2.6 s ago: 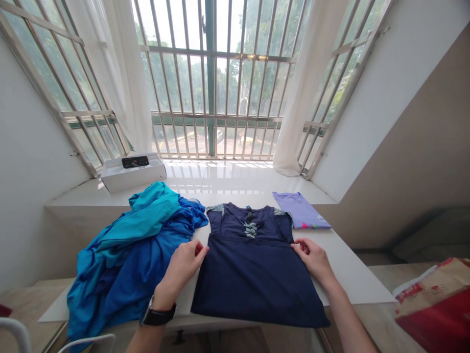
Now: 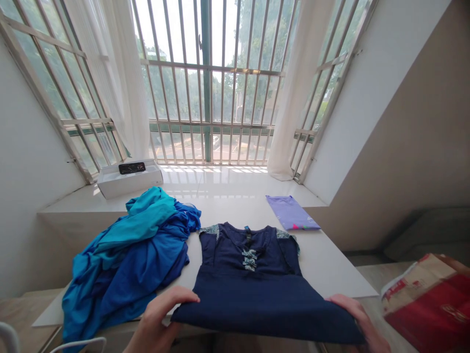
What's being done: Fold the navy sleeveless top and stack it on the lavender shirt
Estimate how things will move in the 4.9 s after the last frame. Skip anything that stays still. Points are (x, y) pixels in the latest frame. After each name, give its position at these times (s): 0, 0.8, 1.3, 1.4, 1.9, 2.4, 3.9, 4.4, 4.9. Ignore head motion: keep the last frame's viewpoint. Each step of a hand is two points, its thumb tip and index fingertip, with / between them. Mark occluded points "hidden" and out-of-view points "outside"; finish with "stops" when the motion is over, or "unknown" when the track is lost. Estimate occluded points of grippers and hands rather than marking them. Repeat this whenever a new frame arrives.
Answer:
navy sleeveless top: (253, 279) (253, 251) (251, 250) (252, 249) (249, 249) (248, 252) (261, 248) stops
left hand: (185, 309)/(194, 303) (214, 226)/(209, 233) (216, 231)/(215, 225) (215, 231)/(214, 224) (224, 241)/(225, 229) (226, 255)/(227, 236) (235, 248)/(239, 231) (236, 246)/(239, 232) (227, 236)/(226, 215)
right hand: (335, 325)/(332, 304) (287, 236)/(286, 240) (288, 235)/(289, 239) (288, 235)/(289, 238) (273, 251)/(278, 239) (272, 255)/(276, 240) (238, 220)/(236, 215) (229, 217)/(228, 213) (231, 214)/(229, 215)

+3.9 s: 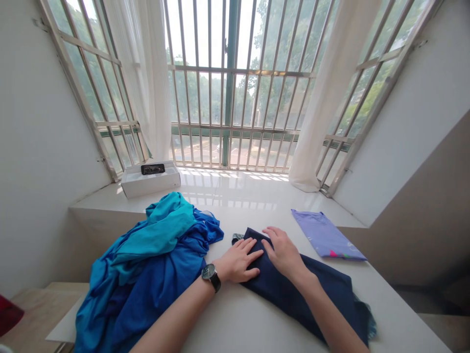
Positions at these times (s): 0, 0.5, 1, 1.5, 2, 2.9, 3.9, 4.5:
left hand: (260, 274)/(264, 252) (263, 272)/(265, 253) (251, 256)/(249, 231) (252, 270)/(249, 258) (246, 270)/(240, 259) (236, 241)/(233, 239) (253, 240)/(250, 244) (245, 247)/(246, 237)
right hand: (265, 239)/(261, 232) (251, 232)/(250, 226) (255, 230)/(252, 230) (260, 224)/(259, 225) (261, 224)/(259, 225) (269, 233)/(267, 233) (257, 228)/(255, 228) (254, 232)/(252, 230)

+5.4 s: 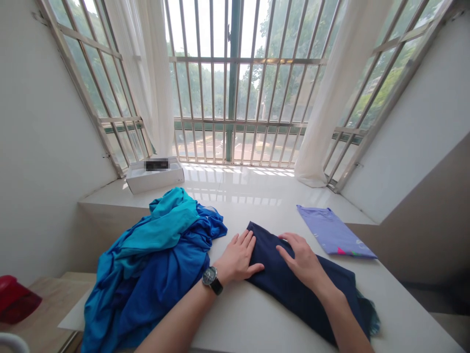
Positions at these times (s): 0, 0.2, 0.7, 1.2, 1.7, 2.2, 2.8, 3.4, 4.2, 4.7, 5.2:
navy sleeveless top: (294, 277) (281, 269) (281, 264) (263, 268) (261, 265) (260, 256) (260, 255) (259, 254) (264, 261) stops
left hand: (264, 267)/(257, 237) (256, 251)/(248, 233) (261, 251)/(256, 233) (265, 239)/(256, 221) (276, 262)/(277, 260) (287, 310)/(279, 287) (267, 269)/(262, 276) (267, 277)/(264, 284) (269, 282)/(266, 290) (275, 294)/(277, 295) (270, 325)/(287, 317)
right hand: (280, 246)/(277, 239) (310, 291)/(305, 276) (302, 313)/(303, 284) (278, 331)/(272, 298) (310, 319)/(292, 290) (298, 278)/(293, 274) (288, 338)/(278, 307) outside/(275, 329) (281, 340)/(275, 336) (280, 310)/(283, 319) (299, 321)/(301, 308)

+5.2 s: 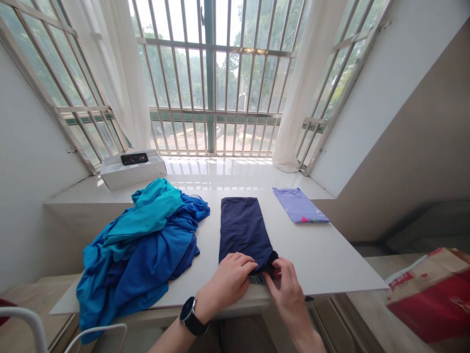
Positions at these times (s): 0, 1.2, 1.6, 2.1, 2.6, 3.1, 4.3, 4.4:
navy sleeveless top: (245, 232) (244, 236) (243, 241) (243, 247) (243, 246) (244, 242) (222, 279) (224, 285)
left hand: (247, 277)/(260, 269) (260, 300)/(263, 264) (255, 303)/(261, 275) (245, 301)/(256, 284) (234, 286)/(241, 277) (231, 275)/(231, 266) (188, 345)/(203, 326) (177, 341)/(191, 320)
right hand: (268, 270)/(270, 261) (266, 295)/(260, 276) (265, 308)/(258, 286) (270, 305)/(255, 290) (265, 286)/(259, 276) (262, 264)/(261, 262) (264, 275)/(255, 247) (271, 299)/(258, 257)

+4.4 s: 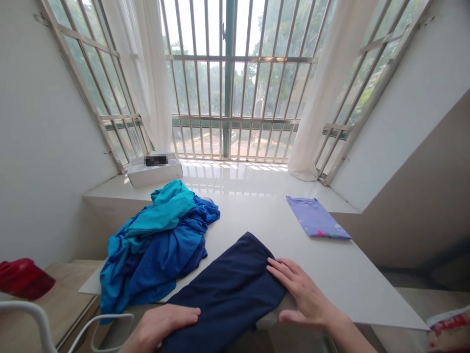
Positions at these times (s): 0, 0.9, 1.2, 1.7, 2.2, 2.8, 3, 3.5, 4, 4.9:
navy sleeveless top: (229, 291) (253, 262) (260, 259) (257, 253) (253, 234) (255, 229) stops
left hand: (180, 338)/(195, 321) (215, 225)/(212, 223) (223, 235)/(218, 229) (230, 257)/(238, 242) (246, 273)/(250, 248) (254, 253)/(256, 238) (244, 230)/(249, 230) (238, 259)/(243, 244) (238, 254)/(243, 246) (232, 252)/(237, 254)
right hand: (279, 315)/(266, 268) (312, 250)/(305, 252) (290, 226)/(293, 230) (270, 256)/(278, 240) (271, 212)/(270, 204) (263, 214)/(272, 203) (269, 210)/(275, 202) (258, 221)/(258, 220) (250, 233)/(252, 233) (251, 233)/(251, 233)

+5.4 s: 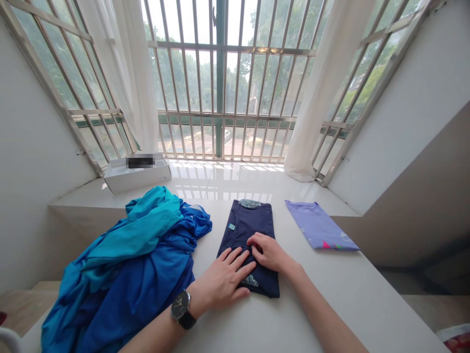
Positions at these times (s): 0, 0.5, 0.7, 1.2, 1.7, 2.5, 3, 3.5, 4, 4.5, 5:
navy sleeveless top: (250, 242) (249, 243) (249, 245) (253, 252) (253, 266) (255, 268) stops
left hand: (251, 294)/(257, 264) (262, 299)/(269, 276) (267, 320)/(272, 280) (261, 289)/(264, 278) (249, 221)/(246, 216) (247, 225)/(252, 215) (248, 224)/(251, 220) (248, 221)/(248, 221) (248, 215)/(244, 219) (242, 217)/(237, 220) (251, 221)/(251, 213)
right hand: (254, 247)/(248, 247) (253, 234)/(249, 235) (251, 238)/(249, 241) (254, 239)/(252, 239) (251, 256)/(255, 260) (265, 220)/(265, 215) (258, 223)/(258, 218) (259, 223)/(258, 222) (264, 217)/(262, 219) (272, 215)/(271, 220) (260, 227)/(265, 216)

